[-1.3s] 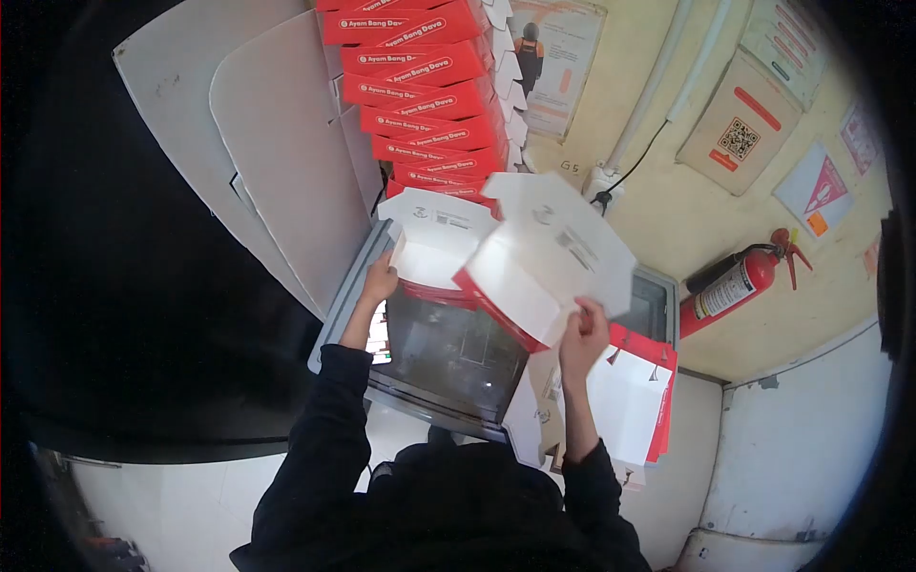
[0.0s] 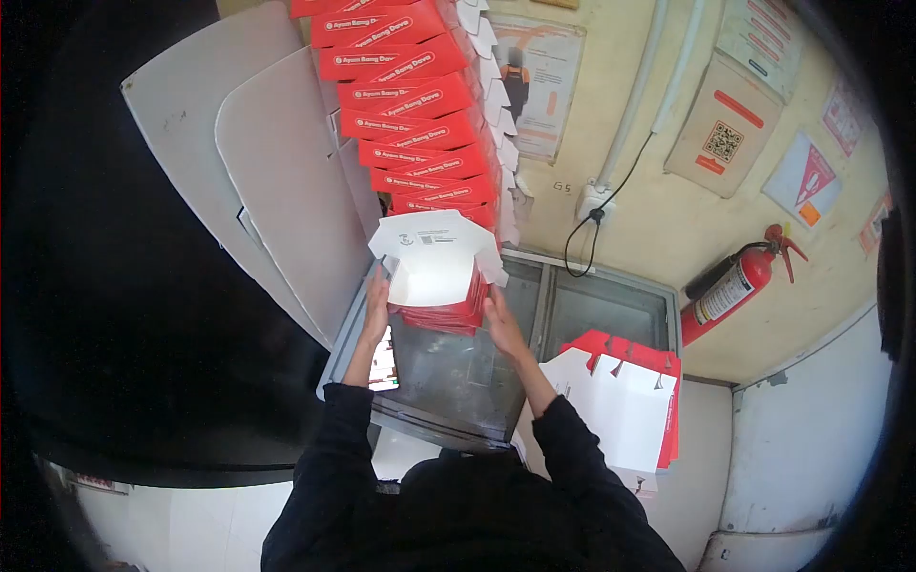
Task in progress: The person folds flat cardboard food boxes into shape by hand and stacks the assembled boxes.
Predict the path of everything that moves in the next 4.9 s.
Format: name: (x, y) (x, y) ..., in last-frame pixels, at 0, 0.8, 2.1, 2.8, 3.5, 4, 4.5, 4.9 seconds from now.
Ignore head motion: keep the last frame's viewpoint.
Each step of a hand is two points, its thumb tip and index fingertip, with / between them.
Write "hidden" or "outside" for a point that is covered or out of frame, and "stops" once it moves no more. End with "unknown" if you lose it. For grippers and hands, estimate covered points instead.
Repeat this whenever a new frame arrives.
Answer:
red and white cardboard food box: (613, 412) (634, 425) (696, 446) (691, 438) (678, 430) (666, 437) (695, 441) (671, 429)
left hand: (389, 286)/(381, 269) (610, 473)/(606, 468) (614, 442)/(610, 441) (622, 456)/(638, 432) (618, 455)/(636, 427) (603, 444)/(614, 438) (629, 454)/(647, 435) (604, 461)/(616, 446)
right hand: (488, 299)/(493, 286) (662, 477)/(658, 463) (645, 454)/(646, 449) (670, 434)/(687, 416) (668, 426)/(651, 420) (629, 458)/(629, 451) (641, 448)/(641, 443) (662, 431)/(648, 415)

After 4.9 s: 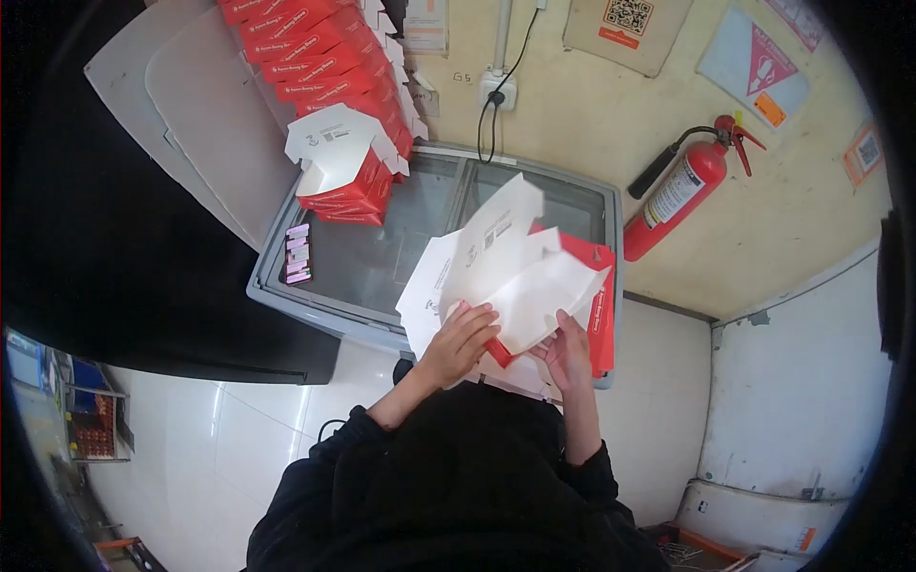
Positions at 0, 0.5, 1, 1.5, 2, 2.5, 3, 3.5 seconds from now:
red and white cardboard food box: (522, 283) (509, 290) (504, 306) (500, 315) (493, 298) (421, 248) (303, 145) (327, 145)
left hand: (488, 345)/(496, 324) (499, 348)/(523, 307) (479, 346)/(482, 348) (498, 343)/(483, 344) (469, 323)/(466, 307) (421, 304)/(437, 259) (342, 202)/(343, 169) (374, 175)/(364, 151)
right hand: (559, 314)/(552, 299) (554, 321)/(554, 288) (558, 332)/(556, 314) (528, 338)/(530, 319) (510, 315)/(524, 315) (450, 275)/(449, 271) (370, 192)/(364, 163) (484, 302)/(491, 277)

